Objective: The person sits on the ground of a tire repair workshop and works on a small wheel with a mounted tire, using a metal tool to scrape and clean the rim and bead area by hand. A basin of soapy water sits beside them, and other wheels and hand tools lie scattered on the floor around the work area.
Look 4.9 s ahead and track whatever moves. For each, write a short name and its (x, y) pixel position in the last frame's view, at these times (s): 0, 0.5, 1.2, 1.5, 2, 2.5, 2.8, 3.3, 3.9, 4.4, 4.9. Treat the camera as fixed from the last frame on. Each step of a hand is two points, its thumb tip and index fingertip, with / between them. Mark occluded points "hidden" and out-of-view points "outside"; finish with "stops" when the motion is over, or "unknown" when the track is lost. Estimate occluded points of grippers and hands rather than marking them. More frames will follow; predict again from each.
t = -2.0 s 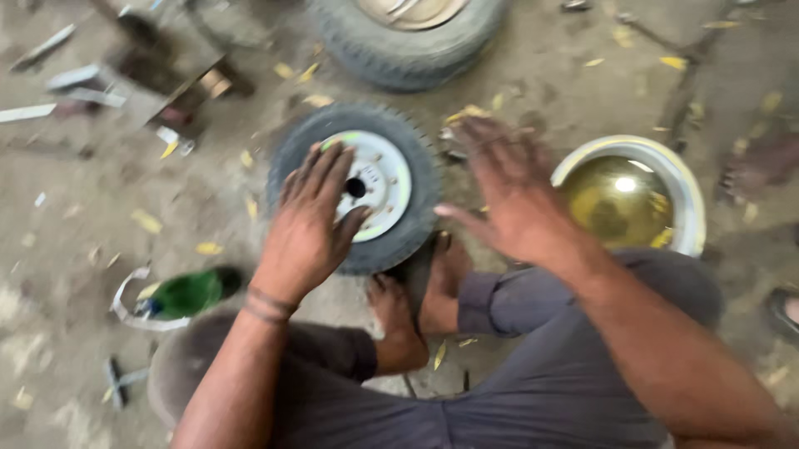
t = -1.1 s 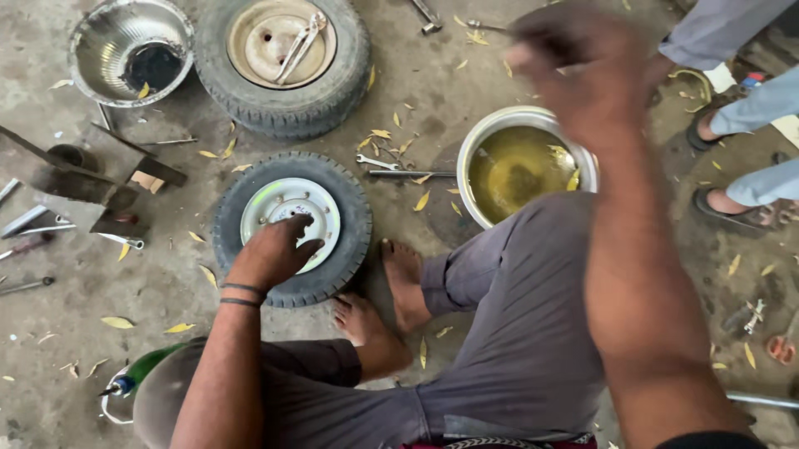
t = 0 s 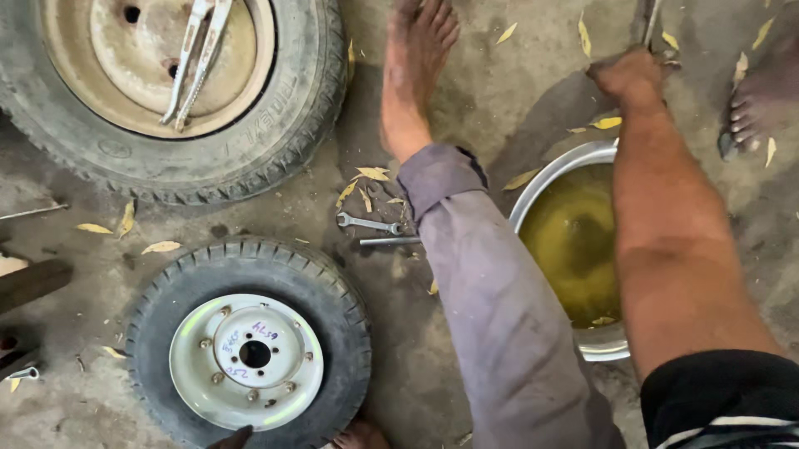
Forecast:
small tire with white rim: (252, 353) (252, 353) (252, 353) (252, 353) (252, 353) (254, 328) (318, 356) (319, 366) stops
long dark T-handle socket wrench: (653, 19) outside outside (430, 163) (328, 352) (365, 301) (388, 343) (345, 325) (319, 295) (263, 338) (296, 325)
left hand: (261, 438)/(255, 400) (275, 433)/(275, 403) (315, 422)/(305, 394) (373, 399)/(366, 375) (453, 446)/(451, 429) (306, 338)/(293, 322) (371, 371)/(355, 352) (236, 354)/(233, 349) (291, 348)/(293, 310) (231, 330)/(224, 343) (276, 360)/(265, 361)
right hand: (577, 66)/(610, 62) outside (536, 78)/(549, 57) (584, 367)/(579, 326) outside/(376, 424) (389, 383)/(400, 338) (402, 442)/(408, 412) (353, 381)/(359, 349) (363, 343)/(366, 331) (313, 377)/(323, 365) (363, 316)/(374, 307)

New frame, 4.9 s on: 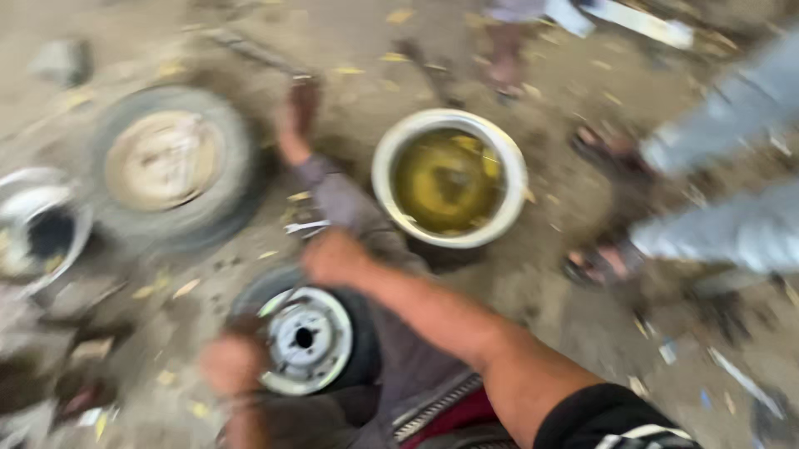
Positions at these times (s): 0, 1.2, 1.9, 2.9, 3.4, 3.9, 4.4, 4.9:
long dark T-handle socket wrench: (275, 312) (251, 312) (247, 321) (254, 324) (258, 318) (274, 316) (255, 318) (238, 319)
left hand: (259, 324)/(253, 329) (236, 313)/(239, 322) (209, 318)/(203, 325) (233, 320)/(225, 329) (251, 338)/(235, 336) (297, 348)/(305, 344) (242, 321)/(225, 320) (241, 350)/(218, 338)
right hand: (309, 280)/(317, 274) (271, 325)/(250, 307) (280, 315)/(266, 297) (256, 317)/(246, 289) (304, 313)/(281, 307) (252, 310)/(242, 266) (258, 321)/(244, 302) (273, 323)/(245, 309)

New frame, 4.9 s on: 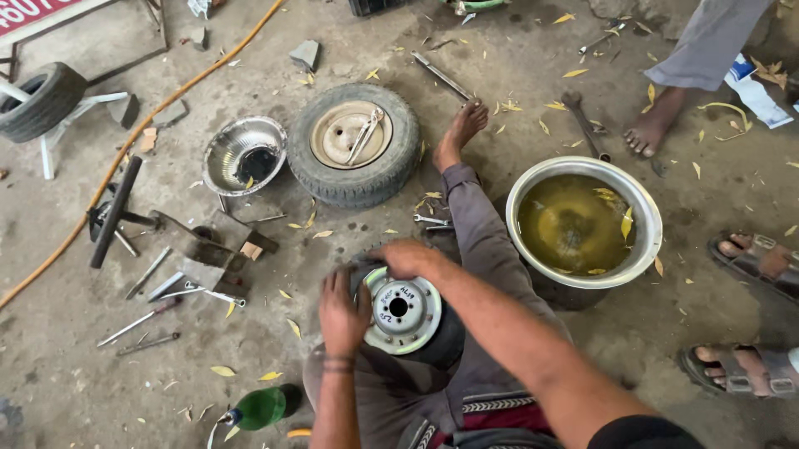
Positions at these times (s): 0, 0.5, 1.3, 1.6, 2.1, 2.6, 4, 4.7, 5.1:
long dark T-handle socket wrench: (366, 266) (396, 272) (382, 268) (385, 274) (391, 255) (388, 263) (394, 272) (387, 275) (396, 267)
left hand: (364, 287)/(352, 269) (421, 305)/(412, 306) (391, 313)/(384, 305) (368, 277)/(347, 256) (399, 285)/(392, 278) (429, 307)/(403, 293) (400, 291)/(393, 278) (388, 274)/(368, 287) (422, 306)/(410, 306)
right hand: (386, 283)/(369, 264) (381, 259)/(381, 213) (367, 276)/(370, 226) (406, 271)/(389, 257) (387, 263)/(372, 242) (381, 269)/(382, 226) (371, 255)/(368, 236) (400, 275)/(397, 261) (382, 263)/(379, 222)

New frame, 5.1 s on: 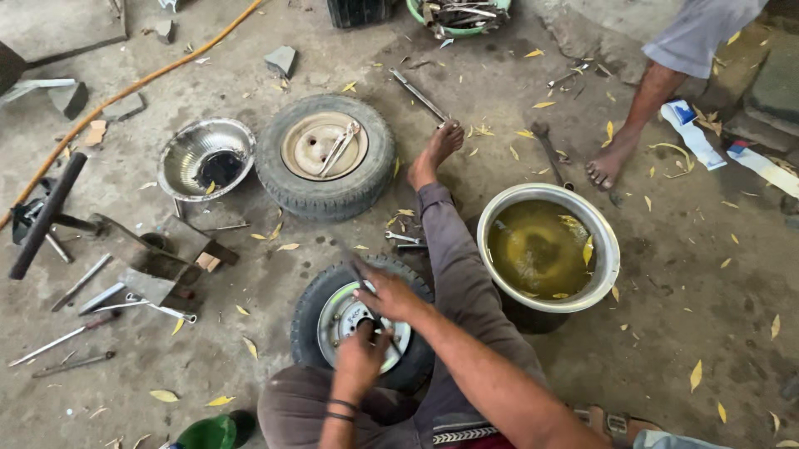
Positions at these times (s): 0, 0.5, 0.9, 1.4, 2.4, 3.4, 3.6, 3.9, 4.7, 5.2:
long dark T-handle socket wrench: (366, 289) (359, 276) (350, 282) (379, 282) (363, 278) (378, 330) (370, 266) (374, 286) (394, 290) (379, 339)
left hand: (390, 331)/(378, 330) (367, 332)/(355, 314) (338, 292)/(326, 276) (376, 321)/(364, 302) (353, 281)/(345, 264) (403, 283)/(399, 275) (381, 270)/(378, 260) (382, 296)/(381, 282) (385, 303)/(384, 300) (377, 299)/(369, 297)
right hand: (351, 284)/(349, 242) (345, 291)/(345, 264) (363, 298)/(352, 290) (370, 271)/(398, 234) (363, 300)/(363, 294) (364, 307)/(366, 285) (379, 275)/(399, 274) (364, 288)/(365, 266) (412, 307)/(430, 299) (398, 341)/(391, 328)

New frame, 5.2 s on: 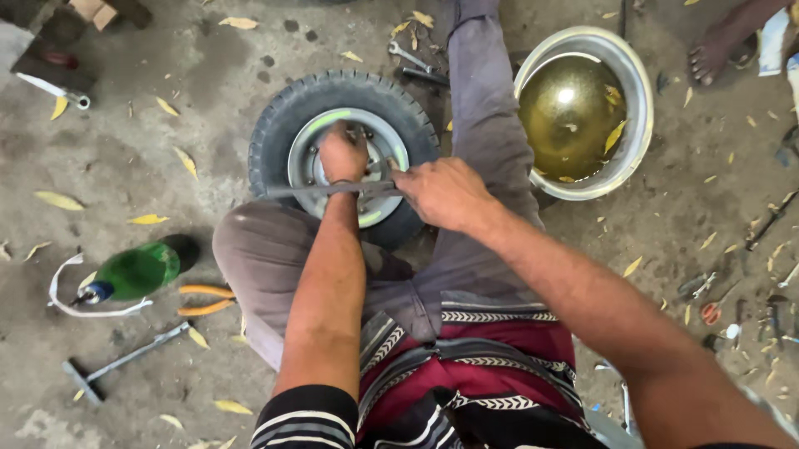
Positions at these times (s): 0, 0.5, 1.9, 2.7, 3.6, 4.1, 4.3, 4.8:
long dark T-handle socket wrench: (375, 187) (354, 145) (379, 141) (370, 164) (362, 144) (358, 128) (388, 133) (409, 145)
left hand: (365, 129)/(354, 124) (261, 121)/(257, 105) (375, 144)/(349, 138) (358, 137)/(337, 120) (327, 159)/(328, 144) (357, 185)/(345, 173) (382, 159)/(369, 106) (404, 174)/(454, 111)
right hand: (401, 195)/(392, 176) (400, 161)/(396, 146) (397, 171)/(392, 139) (380, 172)/(386, 140) (375, 154)/(384, 107) (370, 158)/(344, 109) (395, 153)/(400, 118) (395, 144)/(409, 131)

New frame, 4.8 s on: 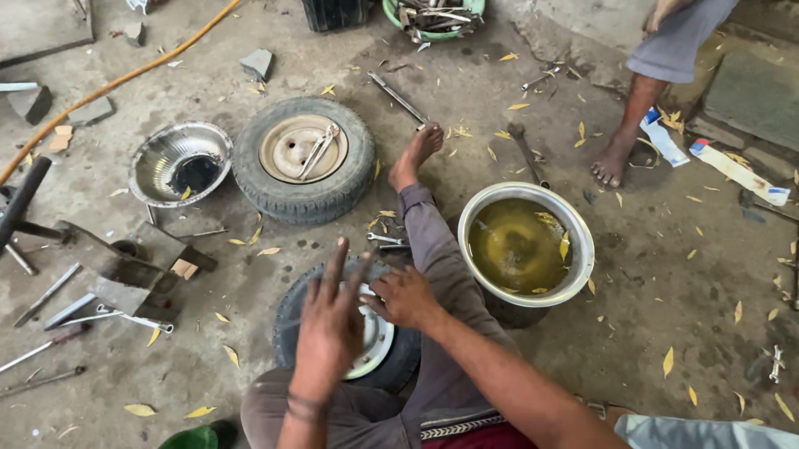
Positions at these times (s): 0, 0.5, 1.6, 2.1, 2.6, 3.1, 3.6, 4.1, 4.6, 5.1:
long dark T-handle socket wrench: (362, 299) (345, 285) (363, 317) (357, 286) (360, 285) (368, 309) (367, 293) (372, 303) (393, 306) (385, 303)
left hand: (347, 316)/(359, 270) (372, 365)/(361, 322) (353, 303)/(344, 300) (381, 333)/(372, 321) (349, 338)/(338, 315) (366, 330)/(342, 297) (370, 315)/(334, 277) (400, 314)/(379, 284) (390, 301)/(389, 288) (391, 305)/(393, 290)
right hand: (364, 303)/(375, 292) (350, 297)/(348, 249) (369, 393)/(385, 376) (374, 303)/(373, 284) (392, 254)/(384, 243) (399, 289)/(381, 273) (375, 290)/(359, 280) (321, 292)/(319, 245) (363, 376)/(348, 353) (372, 309)/(381, 289)

